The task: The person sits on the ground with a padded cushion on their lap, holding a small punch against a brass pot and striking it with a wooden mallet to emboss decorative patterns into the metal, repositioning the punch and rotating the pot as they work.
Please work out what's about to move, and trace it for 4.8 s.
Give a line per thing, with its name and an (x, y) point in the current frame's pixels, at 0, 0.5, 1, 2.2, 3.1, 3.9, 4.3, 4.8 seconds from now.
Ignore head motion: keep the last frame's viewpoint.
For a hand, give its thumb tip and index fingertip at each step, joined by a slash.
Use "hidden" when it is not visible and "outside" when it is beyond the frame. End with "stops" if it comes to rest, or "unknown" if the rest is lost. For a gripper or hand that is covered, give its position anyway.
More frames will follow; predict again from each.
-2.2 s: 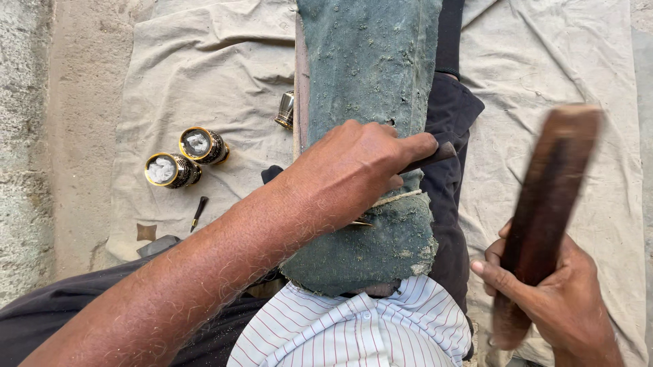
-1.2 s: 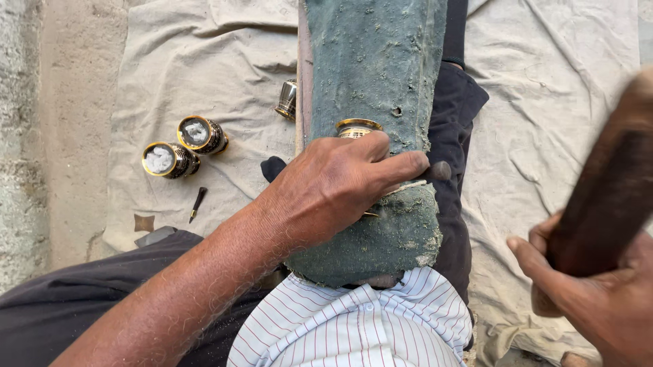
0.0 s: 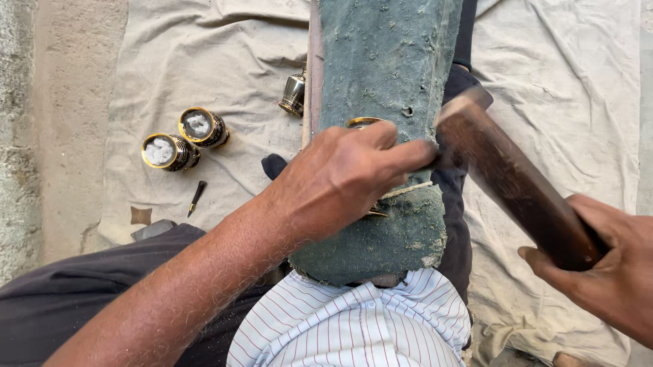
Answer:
dark wooden mallet bar: (520, 189) (531, 196) (638, 205) outside (598, 96) (618, 66) (546, 109) (607, 28)
dark steel punch: (434, 162) (424, 174) (420, 141) (375, 134) (371, 150) (373, 130) (365, 141) (344, 156)
left hand: (406, 175)/(428, 149) (397, 184)/(413, 159) (395, 170)/(423, 126) (381, 172)/(386, 121) (373, 178)/(370, 137) (370, 167)/(373, 113) (367, 171)/(365, 124) (355, 179)/(340, 148)
right hand: (516, 255)/(535, 237) (528, 260)/(556, 243) (535, 229)/(568, 205) (603, 217)/(632, 190) (596, 178)/(604, 139) (608, 164)/(615, 115) (631, 151)/(616, 107) (605, 158)/(609, 125)

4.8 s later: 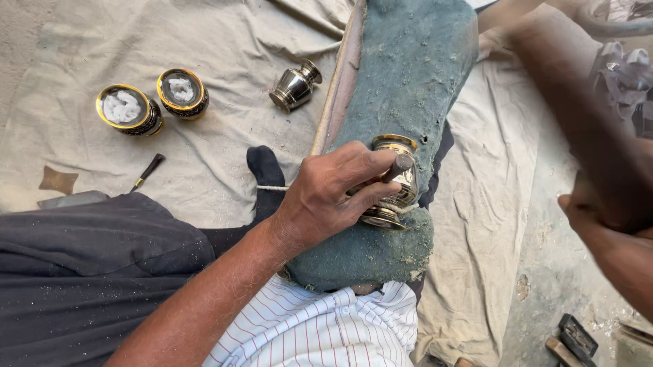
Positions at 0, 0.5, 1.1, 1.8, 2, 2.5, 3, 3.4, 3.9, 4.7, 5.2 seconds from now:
dark wooden mallet bar: (582, 122) (482, 165) (481, 188) (539, 231) (539, 231) (488, 229) (558, 227) (559, 188) (582, 246) (573, 202) (558, 186)
dark steel punch: (396, 169) (359, 166) (451, 168) (472, 187) (477, 190) (469, 201) (458, 165) (461, 178) (455, 188) (451, 170) (448, 173)
left hand: (397, 192)/(397, 161) (359, 190)/(363, 156) (435, 197)/(448, 167) (441, 201)/(476, 175) (441, 183)/(472, 176) (432, 196)/(458, 185) (436, 191)/(462, 157) (428, 199)/(465, 172) (429, 201)/(453, 176) (429, 194)/(460, 158) (423, 195)/(445, 161)
right hand: (561, 212)/(568, 189) (435, 231)/(446, 203) (443, 249)/(448, 217) (471, 260)/(492, 246) (475, 254)/(492, 236) (494, 265)/(511, 252) (493, 248)/(512, 235) (498, 232)/(516, 213) (526, 242)/(529, 219) (518, 213)/(533, 190) (551, 231)/(565, 204)

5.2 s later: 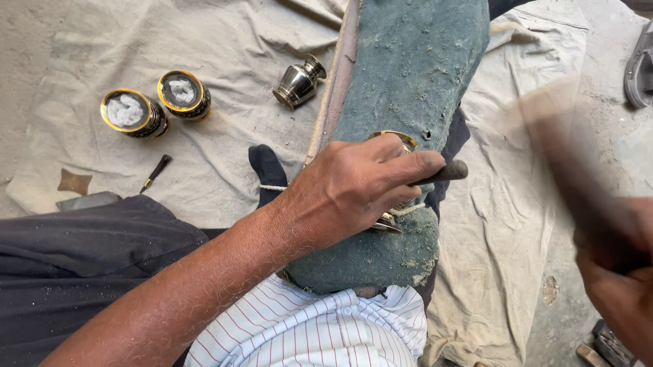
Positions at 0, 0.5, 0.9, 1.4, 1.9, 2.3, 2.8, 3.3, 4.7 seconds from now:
dark wooden mallet bar: (582, 183) (632, 244) (630, 138) (547, 164) (605, 157) outside (608, 85) (543, 160) (510, 218)
dark steel punch: (444, 173) (423, 151) (432, 161) (413, 161) (391, 168) (396, 145) (389, 152) (379, 173) (449, 160)
left hand: (418, 198)/(440, 161) (408, 184)/(426, 136) (413, 191)/(440, 142) (405, 190)/(413, 146) (395, 190)/(395, 156) (394, 180)/(405, 129) (389, 182)/(393, 138) (386, 189)/(378, 159) (431, 190)/(455, 150)
right hand: (573, 235)/(590, 205) (579, 228)/(610, 206) (568, 200)/(588, 167) (599, 216)/(595, 201) (611, 217)/(623, 205) (583, 191)/(594, 186) (600, 173)/(603, 152) (609, 193)/(613, 172) (452, 265)/(464, 242)

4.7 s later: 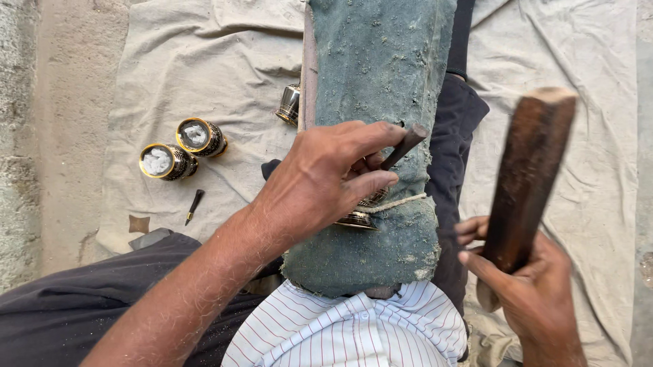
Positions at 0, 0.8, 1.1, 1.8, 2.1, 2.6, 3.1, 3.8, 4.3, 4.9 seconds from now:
dark wooden mallet bar: (522, 194) (529, 178) (607, 197) (613, 229) (524, 166) (583, 147) (646, 122) (558, 156) outside (571, 126)
dark steel punch: (403, 148) (434, 171) (423, 174) (416, 153) (419, 167) (400, 174) (387, 146) (377, 168) (365, 143) (363, 152)
left hand: (393, 182)/(407, 137) (399, 184)/(424, 161) (394, 196)/(412, 166) (394, 183)/(414, 137) (391, 193)/(413, 152) (381, 199)/(390, 162) (379, 186)/(390, 130) (371, 190)/(375, 147) (366, 180)/(368, 129) (363, 185)/(360, 135)
right hand: (464, 255)/(475, 229) (511, 232)/(524, 205) (540, 226)/(554, 194) (550, 228)/(610, 161) (529, 238)/(559, 212) (563, 238)/(598, 243) (580, 227)/(614, 213) (596, 229)/(625, 192) (617, 210)/outside (597, 204)/(615, 171)

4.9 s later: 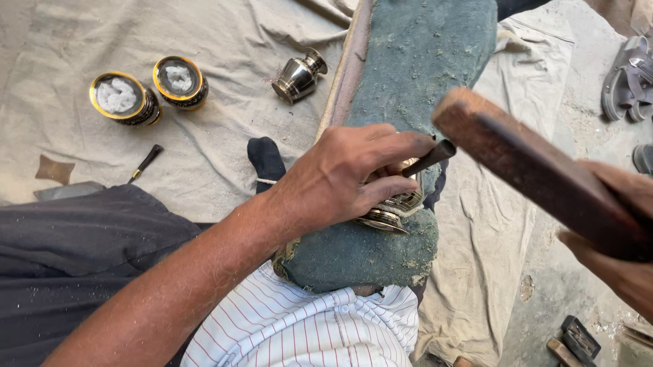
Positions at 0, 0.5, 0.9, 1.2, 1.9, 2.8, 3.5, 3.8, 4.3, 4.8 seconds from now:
dark wooden mallet bar: (546, 175) (640, 128) (483, 199) (448, 184) (527, 227) (565, 211) (585, 197) (569, 235) (582, 212) (619, 235)
dark steel punch: (428, 159) (410, 182) (373, 175) (445, 192) (510, 181) (502, 192) (492, 184) (489, 176) (469, 193) (449, 156)
engraved brass pot: (398, 197) (398, 197) (394, 184) (406, 182) (400, 186) stops
left hand: (414, 190)/(433, 143) (407, 199)/(416, 171) (367, 191)/(372, 153) (394, 201)/(406, 172) (444, 199)/(478, 164) (440, 201)/(468, 178) (436, 201)/(474, 166) (436, 197)/(469, 164) (433, 207)/(447, 186) (425, 189)/(447, 142)
right hand: (551, 239)/(566, 217) (552, 234)/(576, 207) (432, 250)/(447, 206) (425, 223)/(425, 185) (466, 266)/(489, 241) (496, 273)/(515, 257) (507, 238)/(535, 226) (498, 243)/(520, 238) (536, 263)/(553, 253) (537, 264)/(558, 268)

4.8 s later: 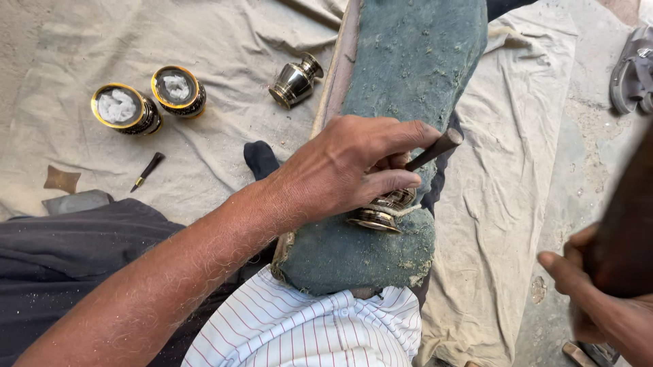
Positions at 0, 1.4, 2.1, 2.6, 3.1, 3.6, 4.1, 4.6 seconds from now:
dark wooden mallet bar: (627, 229) (652, 257) (457, 202) (438, 213) (438, 212) (429, 207) (428, 220) (447, 211)
dark steel punch: (434, 151) (416, 170) (222, 172) (238, 176) stops
small brass-tipped punch: (147, 171) (147, 171) (147, 171) (165, 170) (273, 148) hidden hidden hidden
left hand: (416, 186)/(435, 137) (408, 196)/(419, 154) (231, 189)/(221, 171) (163, 160)/(162, 164) (271, 150)/(256, 152) (302, 192)/(298, 186) (338, 235)/(343, 218) (327, 325)/(354, 295)
right hand: (542, 262)/(565, 265) (582, 237)/(620, 249) (430, 217)/(431, 213) (419, 217)/(415, 216) (415, 211)/(418, 211) (405, 211)/(407, 211) (408, 210)/(409, 211) (424, 217)/(419, 223)

